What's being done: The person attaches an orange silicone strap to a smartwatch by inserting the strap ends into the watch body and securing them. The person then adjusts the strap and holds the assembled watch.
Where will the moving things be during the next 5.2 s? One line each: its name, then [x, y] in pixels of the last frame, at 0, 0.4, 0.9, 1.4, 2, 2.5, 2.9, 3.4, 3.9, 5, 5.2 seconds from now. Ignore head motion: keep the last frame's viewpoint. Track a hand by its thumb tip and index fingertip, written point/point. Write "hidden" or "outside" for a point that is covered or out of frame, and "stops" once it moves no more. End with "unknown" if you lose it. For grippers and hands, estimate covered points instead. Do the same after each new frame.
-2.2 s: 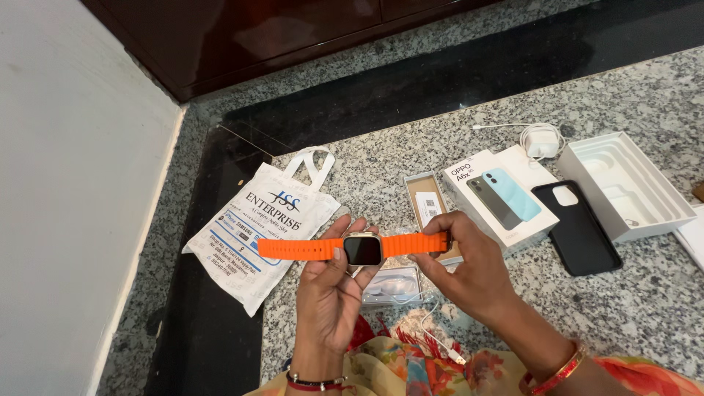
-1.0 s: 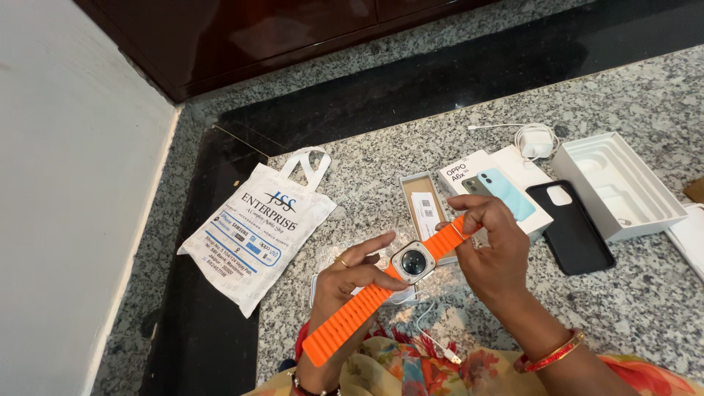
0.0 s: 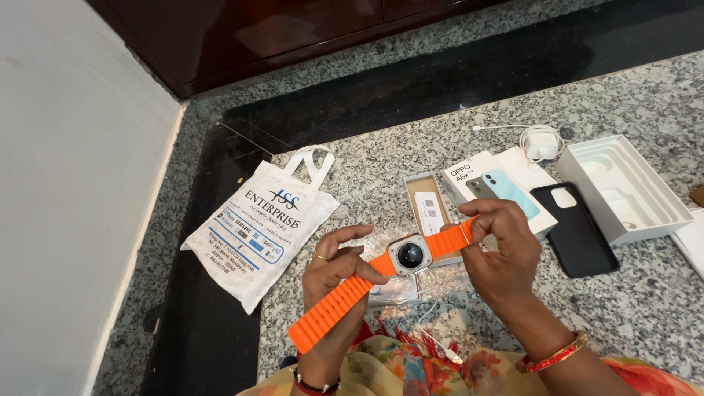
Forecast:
smartwatch with orange strap: [409, 255] [402, 254] [402, 256] [394, 253] [389, 260] [387, 259] [383, 260] [376, 259] [384, 248] [388, 245] [390, 244]
left hand: [367, 278]/[382, 280] [356, 267]/[370, 280] [356, 269]/[362, 285] [367, 268]/[366, 277] [344, 246]/[349, 239] [335, 245]/[342, 242] [330, 245]/[339, 244] [325, 245]/[333, 244] [309, 243]/[325, 236] [294, 243]/[317, 228] [298, 242]/[318, 230]
right hand: [468, 227]/[479, 233] [465, 232]/[474, 237] [464, 233]/[476, 240] [427, 253]/[425, 239] [416, 255]/[417, 269] [417, 256]/[417, 268] [416, 257]/[417, 268] [419, 256]/[424, 265] [436, 239]/[433, 249] [446, 234]/[437, 244] [446, 231]/[438, 241]

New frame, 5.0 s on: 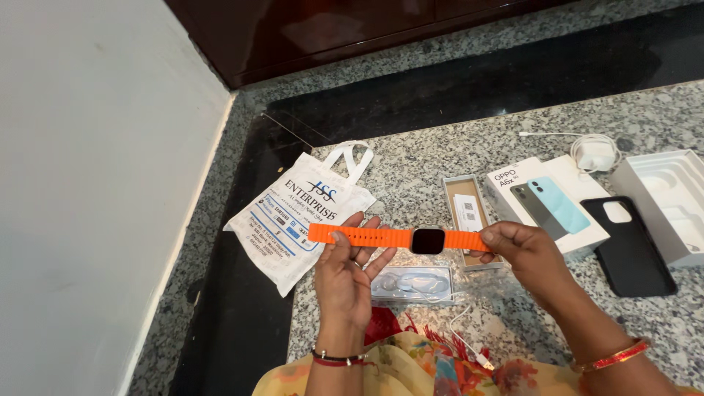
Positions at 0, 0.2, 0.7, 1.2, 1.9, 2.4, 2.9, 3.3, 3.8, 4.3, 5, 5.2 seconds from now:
left hand: [335, 231]/[358, 218] [339, 230]/[357, 221] [359, 235]/[357, 231] [359, 236]/[360, 227] [353, 232]/[369, 237] [351, 232]/[367, 233] [351, 231]/[363, 230] [350, 232]/[363, 230] [347, 232]/[361, 231] [340, 230]/[356, 234] [345, 231]/[354, 240] [338, 234]/[353, 242]
right hand: [487, 235]/[476, 245] [488, 232]/[479, 242] [488, 239]/[489, 225] [495, 231]/[488, 219] [501, 222]/[492, 222] [501, 224]/[492, 222] [500, 225]/[491, 222] [498, 224]/[491, 222] [496, 225]/[489, 221] [497, 225]/[490, 221] [498, 220]/[491, 232] [500, 220]/[491, 232]

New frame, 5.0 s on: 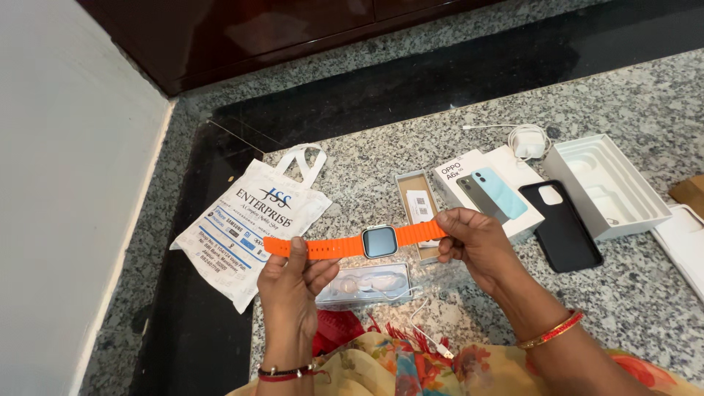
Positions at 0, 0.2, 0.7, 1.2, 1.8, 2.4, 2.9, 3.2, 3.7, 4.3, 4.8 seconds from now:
smartwatch with orange strap: [380, 242] [378, 239] [379, 241] [393, 240] [386, 249] [383, 251] [385, 248] [382, 248] [385, 250] [391, 243] [396, 240]
left hand: [295, 239]/[307, 247] [289, 243]/[305, 249] [287, 244]/[303, 243] [299, 247]/[318, 244] [368, 251]/[360, 242] [364, 254]/[357, 245] [355, 240]/[365, 247] [357, 237]/[366, 237] [357, 237]/[363, 240] [374, 246]/[374, 236] [376, 245]/[372, 230]
right hand: [443, 215]/[438, 228] [445, 216]/[439, 228] [445, 217]/[427, 226] [450, 212]/[431, 226] [450, 214]/[442, 216] [389, 282]/[404, 245] [392, 275]/[392, 251] [404, 256]/[389, 265] [409, 253]/[391, 279] [413, 246]/[416, 269] [412, 251]/[397, 244]

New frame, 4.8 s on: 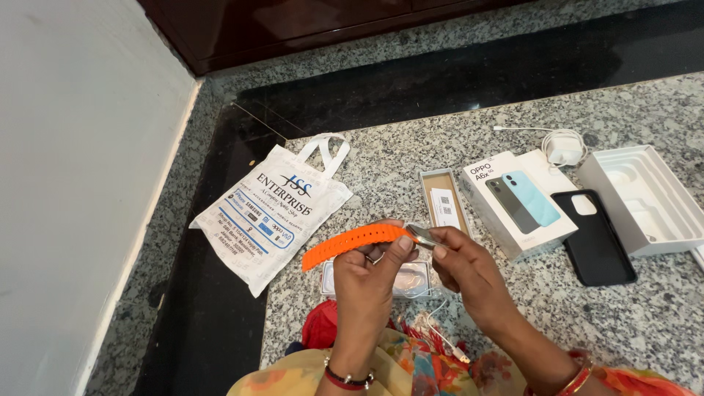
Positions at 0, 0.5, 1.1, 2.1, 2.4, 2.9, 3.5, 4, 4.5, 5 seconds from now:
smartwatch with orange strap: [422, 236] [428, 235] [436, 248] [441, 254] [441, 254] [442, 254] [442, 248] [439, 248] [437, 248] [436, 254]
left hand: [404, 240]/[400, 224] [396, 243]/[398, 226] [407, 249]/[407, 231] [411, 252]/[411, 235] [412, 253]/[412, 236] [413, 254]/[412, 236] [412, 250]/[413, 232] [411, 250]/[412, 232] stops
right hand: [439, 249]/[421, 241] [431, 252]/[436, 225] [436, 269]/[466, 226] [436, 276]/[469, 227] [436, 277]/[471, 228] [439, 275]/[469, 228] [440, 265]/[466, 224] [438, 267]/[463, 223] [436, 268]/[460, 224] [433, 275]/[461, 227]

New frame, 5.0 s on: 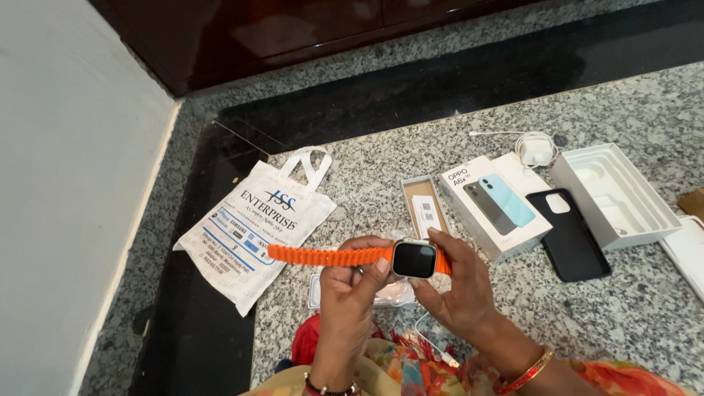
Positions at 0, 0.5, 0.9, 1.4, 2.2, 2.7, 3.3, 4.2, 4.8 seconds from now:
smartwatch with orange strap: [414, 260] [417, 271] [411, 268] [394, 265] [390, 267] [390, 265] [387, 263] stops
left hand: [386, 260]/[385, 243] [387, 266]/[388, 253] [382, 264]/[382, 251] [369, 254]/[370, 244] [365, 253]/[367, 242] [365, 253]/[366, 242] [362, 255]/[365, 243] [361, 258]/[364, 243] [357, 260]/[360, 249]
right hand: [412, 280]/[436, 232] [408, 287]/[440, 245] [405, 285]/[438, 245] [401, 285]/[414, 251] [398, 285]/[403, 254] [398, 282]/[404, 252] stops

